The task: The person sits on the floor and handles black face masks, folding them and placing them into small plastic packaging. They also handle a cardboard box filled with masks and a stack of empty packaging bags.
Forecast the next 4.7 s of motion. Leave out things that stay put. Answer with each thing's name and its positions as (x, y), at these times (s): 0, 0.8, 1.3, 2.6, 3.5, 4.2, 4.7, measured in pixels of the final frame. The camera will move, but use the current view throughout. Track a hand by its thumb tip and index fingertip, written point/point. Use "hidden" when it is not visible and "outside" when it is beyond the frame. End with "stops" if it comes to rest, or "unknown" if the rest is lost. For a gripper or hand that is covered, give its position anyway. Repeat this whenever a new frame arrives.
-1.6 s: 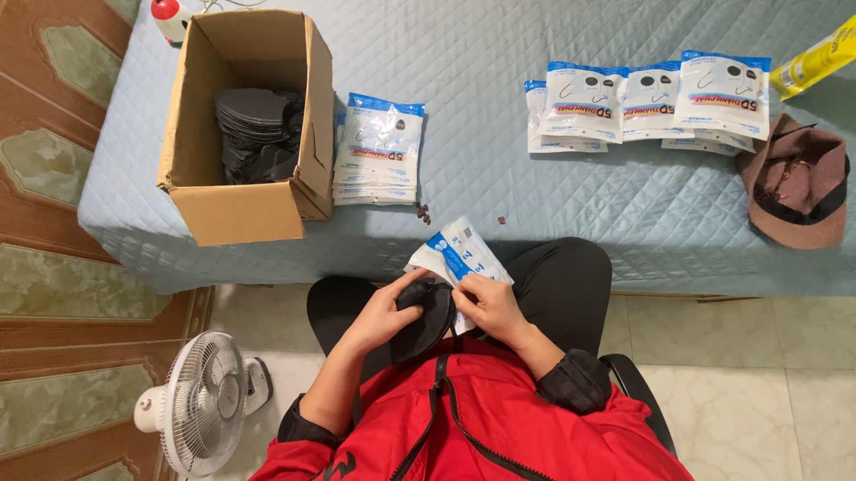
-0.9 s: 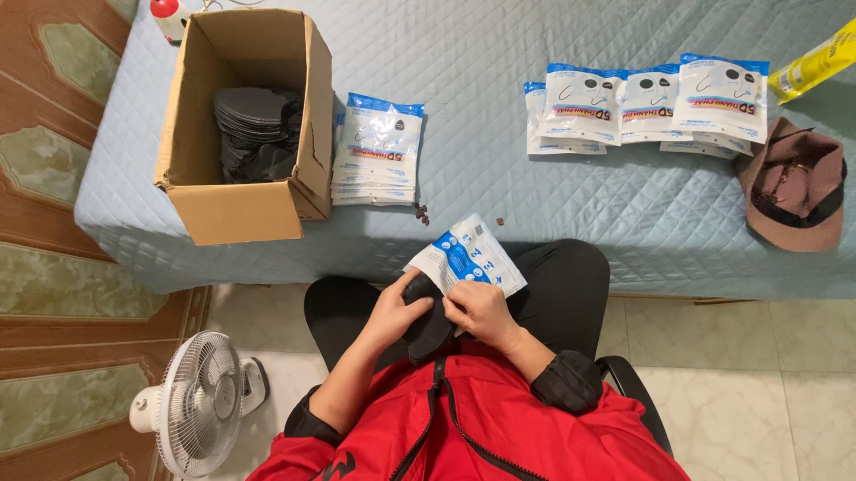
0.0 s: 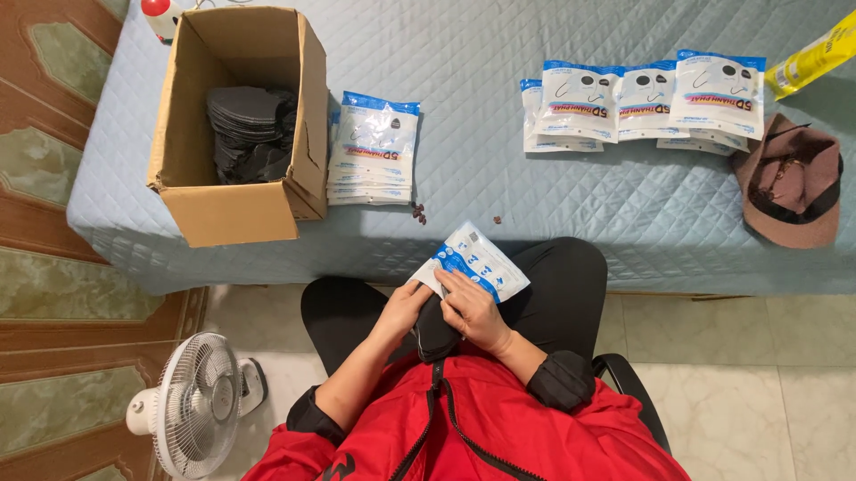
white and blue plastic mask bag: (471, 266) (453, 269) (434, 285) (447, 322) (450, 318) (456, 300) (474, 269)
left hand: (437, 280)/(440, 288) (443, 298)/(430, 298) (442, 298)/(442, 286) (437, 323)/(432, 323) (426, 311)/(413, 320) (416, 308)/(403, 328) (379, 285)/(384, 308)
right hand: (438, 300)/(446, 307) (442, 298)/(449, 306) (429, 311)/(439, 318) (441, 329)/(427, 318) (462, 299)/(455, 297) (485, 270)/(483, 281) (507, 256)/(507, 270)

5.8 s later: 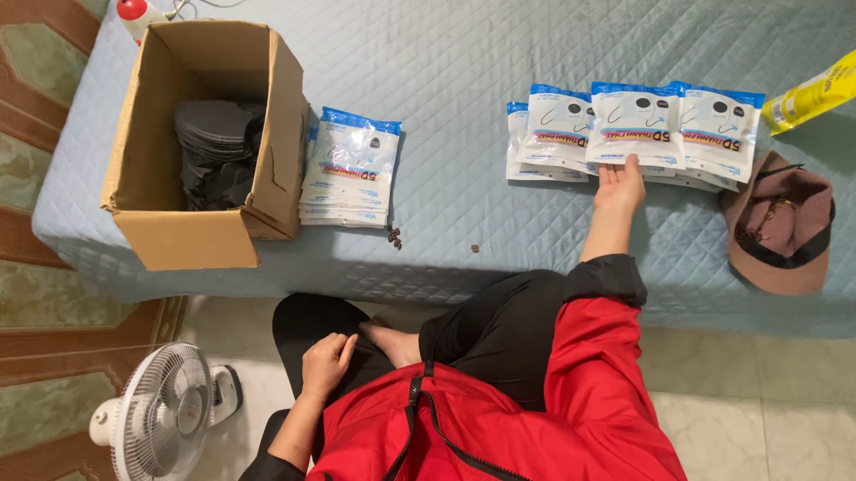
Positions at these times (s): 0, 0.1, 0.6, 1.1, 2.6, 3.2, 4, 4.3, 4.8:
thick stack of black masks: (211, 127) (211, 127) (211, 127) (211, 127) (211, 127) (211, 127) (211, 127) (228, 117) (232, 118)
left hand: (354, 337)/(342, 354) (356, 338)/(346, 354) (361, 339)/(351, 354) (396, 277)/(396, 271) (413, 253)/(410, 252) outside (196, 94)/(183, 114) (201, 103)/(185, 125) (226, 112)/(174, 101)
right hand: (634, 154)/(630, 159) (641, 163)/(634, 167) (543, 225)/(543, 217) (536, 233)/(535, 225) (533, 232)/(533, 223) (539, 231)/(536, 223) (536, 224)/(534, 216) stops

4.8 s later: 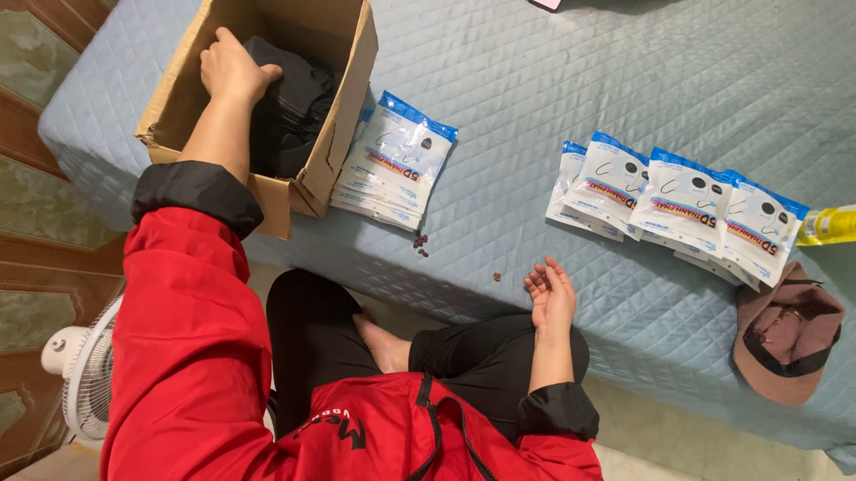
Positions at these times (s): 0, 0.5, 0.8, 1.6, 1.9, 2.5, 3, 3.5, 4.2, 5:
thick stack of black masks: (289, 83) (296, 61) (441, 182) (547, 292) (546, 292) (549, 282) (579, 271) (567, 269) (555, 268) (551, 270)
black face mask: hidden hidden hidden hidden hidden hidden (496, 205) (481, 224) stops
left hand: (280, 71)/(229, 44) (282, 23)/(265, 8) (418, 126)/(405, 76) (527, 273)/(507, 236) (511, 266)/(502, 230) (504, 248)/(507, 241) (468, 214)/(467, 206) (459, 227)/(457, 213) stops
right hand: (549, 267)/(546, 260) (554, 267)/(552, 259) (544, 280)/(502, 279) (566, 265)/(524, 254) (555, 264)/(523, 258) (554, 259)/(524, 253) (588, 256)/(564, 247) (571, 260)/(552, 251) (561, 258)/(542, 251) (555, 258)/(538, 254)

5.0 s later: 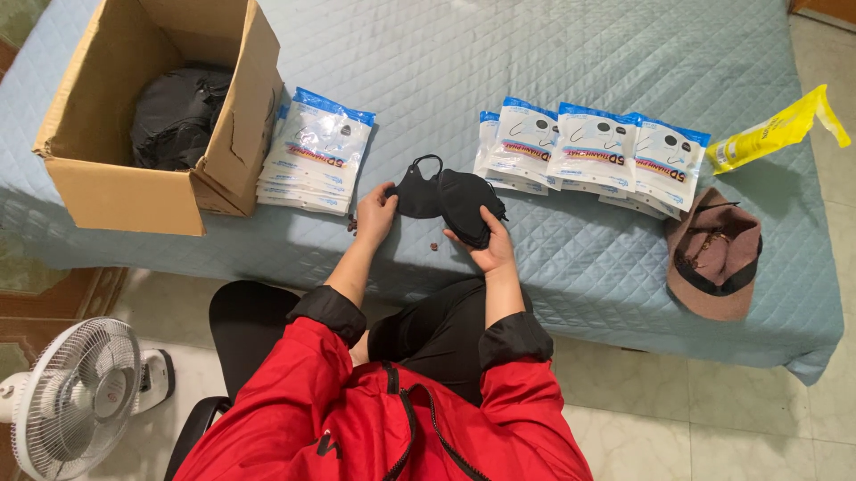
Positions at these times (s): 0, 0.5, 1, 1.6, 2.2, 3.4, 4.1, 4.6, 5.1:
thick stack of black masks: (469, 207) (470, 208) (470, 210) (461, 222) (473, 223) (489, 208) stops
black face mask: hidden hidden hidden hidden (452, 198) (411, 174) stops
left hand: (394, 196)/(393, 183) (396, 194)/(390, 182) (389, 198)/(384, 185) (437, 200)/(433, 185) (434, 199)/(435, 197) (391, 189)/(391, 187) (402, 193)/(401, 191) (444, 477)/(505, 476) (461, 480)/outside
right hand: (480, 203)/(467, 204) (483, 205)/(469, 203) (481, 208)/(469, 203) (471, 219)/(461, 214) (483, 217)/(473, 213) (499, 212)/(495, 214) stops

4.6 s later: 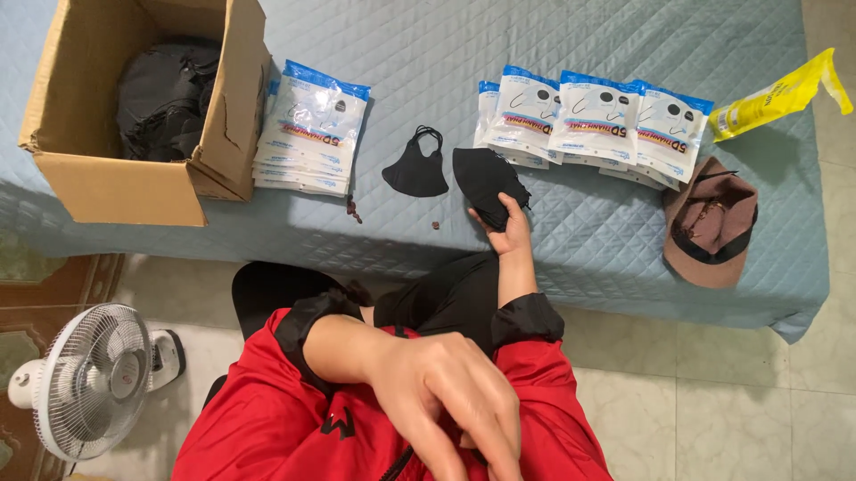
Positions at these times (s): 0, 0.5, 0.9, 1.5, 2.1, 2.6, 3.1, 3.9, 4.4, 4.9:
thick stack of black masks: (490, 186) (489, 185) (489, 185) (488, 183) (486, 183) (477, 189) (482, 193) (483, 191) (477, 194) (471, 195)
black face mask: hidden hidden hidden hidden hidden hidden (449, 180) (415, 168) (416, 170) (413, 158)
left hand: outside/(514, 478) outside outside (483, 266)/(479, 264) (430, 219)/(427, 218) (412, 189)/(416, 187) (422, 171)/(424, 165) (390, 172)/(391, 163) (389, 174)/(389, 163) (420, 169)/(414, 152)
right hand: (499, 193)/(496, 188) (498, 192)/(495, 187) (498, 192)/(494, 188) (498, 190)/(494, 192) (493, 189)/(493, 191) (481, 195)/(482, 192) (478, 196)/(480, 188) (486, 195)/(487, 194) (488, 193)/(480, 191) (476, 196)/(474, 189)

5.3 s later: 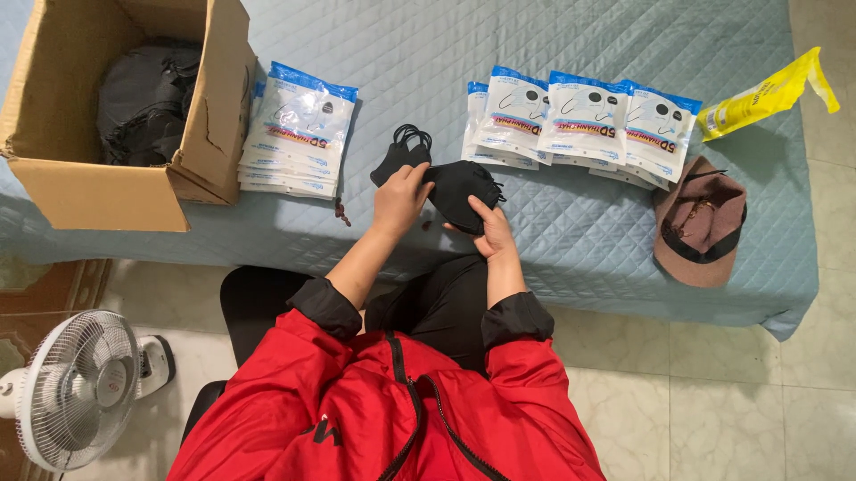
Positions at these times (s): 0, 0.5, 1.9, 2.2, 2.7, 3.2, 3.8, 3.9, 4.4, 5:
black face mask: hidden (448, 179) (405, 165) (405, 166) (406, 166) (405, 166) (402, 157) stops
left hand: (431, 182)/(426, 165) (418, 170)/(421, 162) (381, 172)/(382, 163) (380, 172)/(382, 163) (380, 172)/(381, 163) (381, 173)/(382, 164) (404, 169)/(404, 159) (418, 171)/(413, 156) (433, 178)/(425, 160) (422, 186)/(427, 178)

